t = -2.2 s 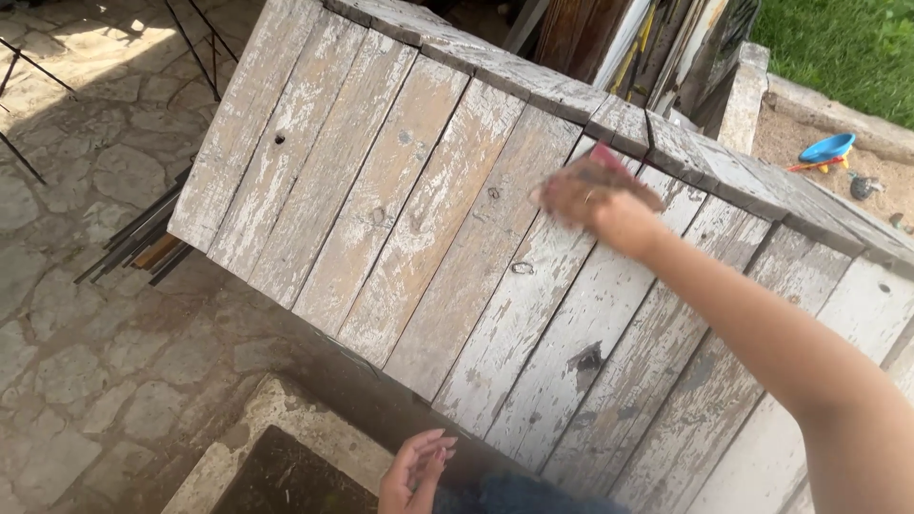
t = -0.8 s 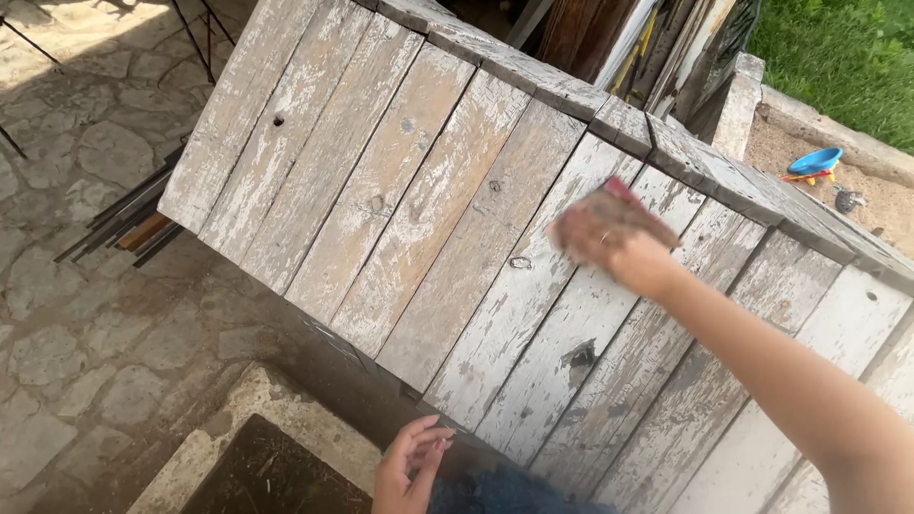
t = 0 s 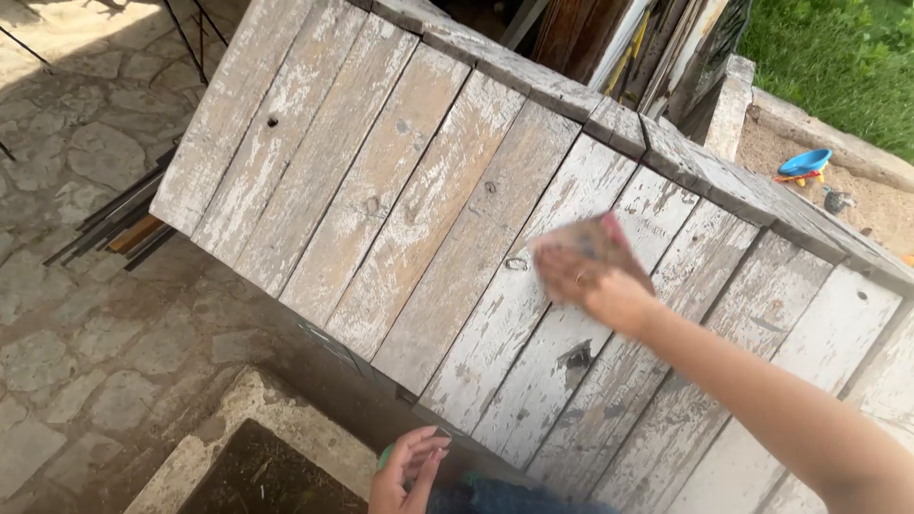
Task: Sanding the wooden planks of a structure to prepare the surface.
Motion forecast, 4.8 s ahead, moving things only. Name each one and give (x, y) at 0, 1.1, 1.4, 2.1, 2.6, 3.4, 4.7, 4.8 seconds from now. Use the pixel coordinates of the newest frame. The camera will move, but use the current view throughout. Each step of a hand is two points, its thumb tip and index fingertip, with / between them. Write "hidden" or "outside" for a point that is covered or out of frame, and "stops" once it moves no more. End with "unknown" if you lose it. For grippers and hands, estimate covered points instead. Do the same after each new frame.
red sandpaper sheet with tan backing: (590, 258) (610, 149) (571, 237) (578, 233) (602, 200) (594, 203) (578, 214) (603, 178)
left hand: (433, 442)/(435, 420) (425, 448)/(428, 423) (419, 442)/(424, 421) (414, 441)/(421, 420) (299, 342)/(317, 323) (346, 323)/(365, 319) (350, 344)/(364, 333) (352, 344)/(366, 332)
right hand: (625, 276)/(583, 258) (588, 179)/(558, 157) (531, 235)/(542, 192) (537, 226)/(557, 185) (571, 208)/(589, 162) (563, 232)/(565, 178) (556, 212)/(564, 175) (573, 182)/(582, 147)

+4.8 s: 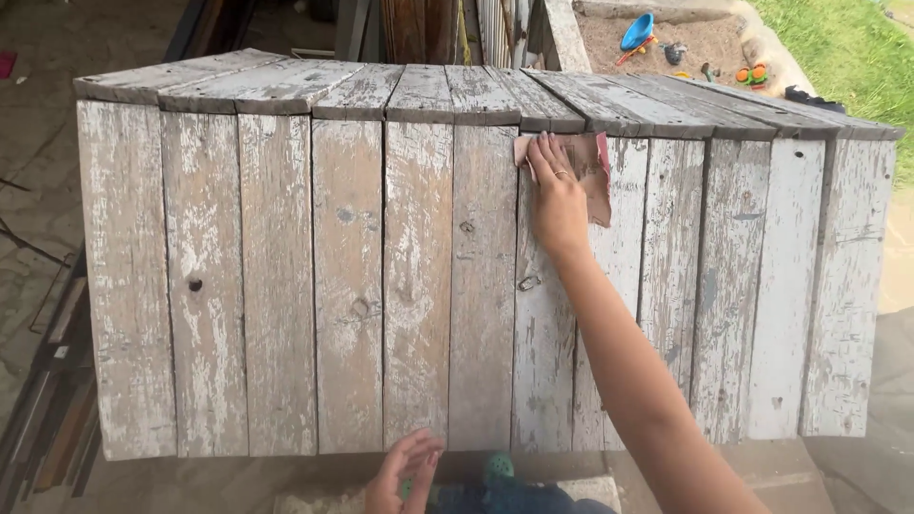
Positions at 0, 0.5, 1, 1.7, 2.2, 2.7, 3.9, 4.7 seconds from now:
red sandpaper sheet with tan backing: (567, 174) (574, 238) (596, 223) (570, 277) (561, 257) (558, 249) (557, 194) (551, 207)
left hand: (434, 459)/(433, 435) (430, 470)/(429, 443) (452, 449)/(444, 418) (547, 305)/(561, 311) (531, 321)/(512, 258) (539, 296)/(555, 260) (520, 203)/(540, 189) (514, 212)/(535, 194)
right hand: (540, 190)/(533, 156) (551, 260)/(540, 222) (612, 214)/(594, 218) (540, 334)/(557, 266) (523, 333)/(536, 247) (566, 290)/(550, 261) (562, 218)/(554, 186) (575, 204)/(562, 191)

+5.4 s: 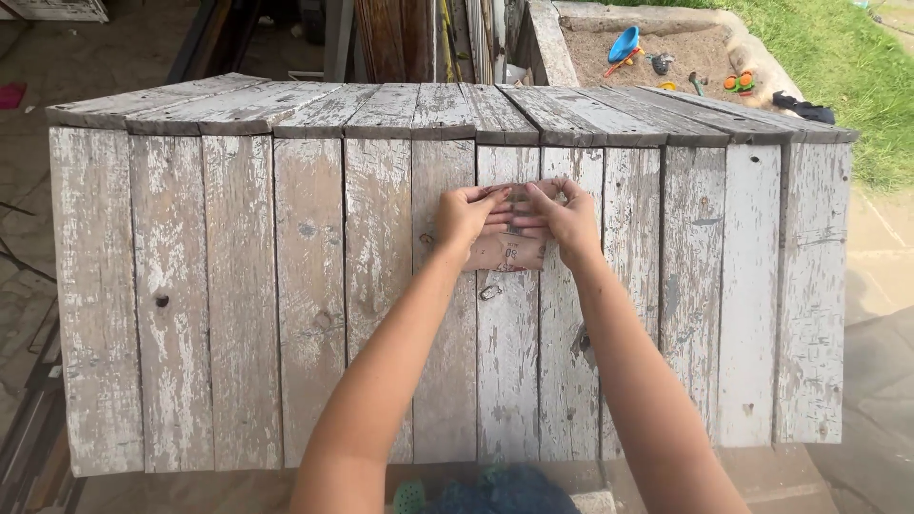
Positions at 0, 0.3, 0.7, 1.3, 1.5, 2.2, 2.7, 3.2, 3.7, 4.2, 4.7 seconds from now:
red sandpaper sheet with tan backing: (508, 231) (510, 234) (515, 225) (502, 217) (501, 197) (496, 159) (508, 176) (512, 177) (513, 231) (512, 180) (511, 204)
left hand: (508, 192)/(504, 191) (496, 181)/(491, 200) (498, 189)/(494, 179) (478, 221)/(479, 209) (480, 196)/(477, 188) (484, 186)/(483, 137) (508, 154)/(497, 147) (495, 159)/(487, 154) (496, 200)/(486, 188) (502, 178)/(495, 183) (494, 185)/(489, 193)
right hand: (526, 185)/(536, 185) (546, 165)/(527, 195) (530, 192)/(522, 183) (521, 224)/(516, 212) (522, 192)/(515, 195) (531, 141)/(518, 143) (521, 145)/(515, 155) (510, 161)/(505, 159) (519, 199)/(513, 201) (521, 174)/(515, 178) (514, 182)/(508, 186)

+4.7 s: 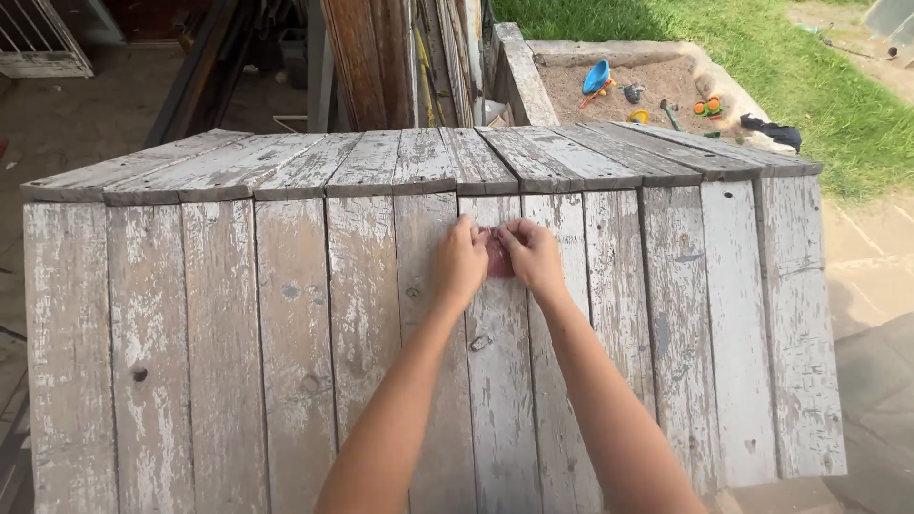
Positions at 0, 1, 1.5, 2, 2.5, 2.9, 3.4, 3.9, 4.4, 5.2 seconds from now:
red sandpaper sheet with tan backing: (498, 254) (495, 260) (502, 318) (491, 235) (486, 255) (490, 247) (493, 239) (502, 240) (501, 242) (496, 230)
left hand: (481, 238)/(476, 246) (481, 241)/(477, 238) (491, 280)/(485, 284) (473, 236)/(472, 243) (469, 243)/(465, 254) (467, 230)/(462, 238) (477, 232)/(474, 236) (480, 229)/(476, 232) (482, 232)/(481, 237) (479, 221)/(468, 213)
right hand: (500, 233)/(494, 236) (503, 232)/(497, 235) (512, 272)/(505, 278) (501, 225)/(493, 229) (491, 236)/(485, 235) (490, 229)/(503, 217) (501, 226)/(517, 220) (508, 226)/(524, 220) (506, 228)/(521, 224) (503, 211)/(520, 206)

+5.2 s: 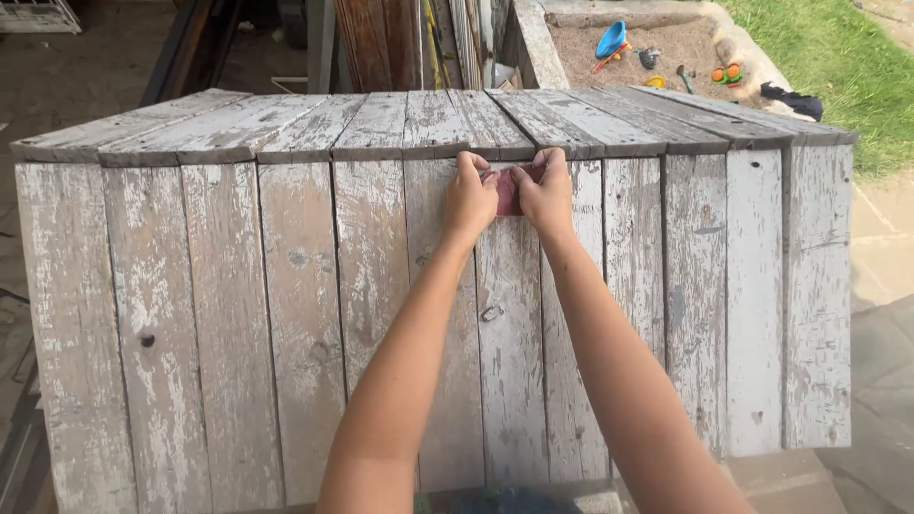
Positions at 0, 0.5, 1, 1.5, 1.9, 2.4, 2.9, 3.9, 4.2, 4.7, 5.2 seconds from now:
red sandpaper sheet with tan backing: (510, 190) (514, 243) (493, 198) (509, 213) (513, 248) (520, 323) (503, 269) (539, 134) (563, 202) (494, 190) (490, 183)
left hand: (493, 179)/(482, 171) (500, 223)/(483, 214) (476, 188)/(468, 179) (480, 220)/(477, 206) (488, 251)/(490, 239) (490, 310)/(489, 298) (485, 288)/(479, 283) outside/(268, 491) (323, 510)/(280, 471) (329, 490)/(293, 450) (336, 491)/(301, 446)
right hand: (517, 169)/(536, 164) (523, 215)/(539, 213) (500, 177)/(517, 173) (508, 207)/(525, 201) (515, 232)/(532, 228) (517, 294)/(531, 286) (514, 273)/(524, 267) (558, 128)/(584, 78) (598, 249)/(585, 174) (474, 221)/(486, 180) (467, 217)/(486, 182)

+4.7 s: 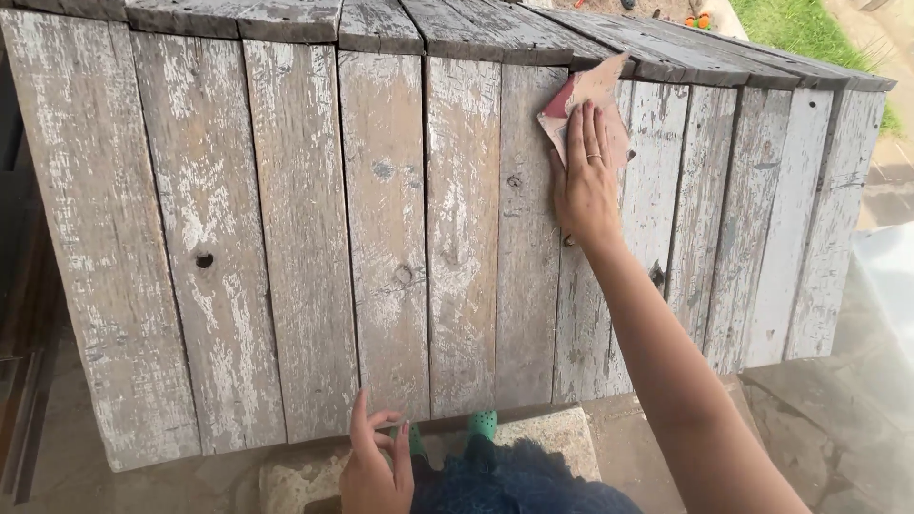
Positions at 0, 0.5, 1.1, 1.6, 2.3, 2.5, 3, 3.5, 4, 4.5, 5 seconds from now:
red sandpaper sheet with tan backing: (584, 121) (582, 113) (592, 96) (580, 143) (599, 126) (612, 189) (607, 150) (596, 188) (592, 150) (582, 211) (559, 306)
left hand: (406, 428)/(360, 392) (415, 429)/(368, 388) (418, 419)/(368, 378) (396, 430)/(338, 397) (399, 450)/(349, 410) (395, 451)/(344, 417) (412, 442)/(365, 401) (450, 439)/(398, 402) (528, 453)/(475, 418) (570, 475)/(515, 452) (563, 482)/(504, 459)
right hand: (556, 154)/(578, 110) (552, 149)/(574, 112) (560, 138)/(584, 106) (556, 189)/(568, 145) (560, 164)/(587, 131) (578, 208)/(609, 178) (579, 183)/(594, 149) (560, 233)/(579, 190) (565, 222)/(564, 175) (589, 271)/(565, 238) (593, 318)/(562, 313)

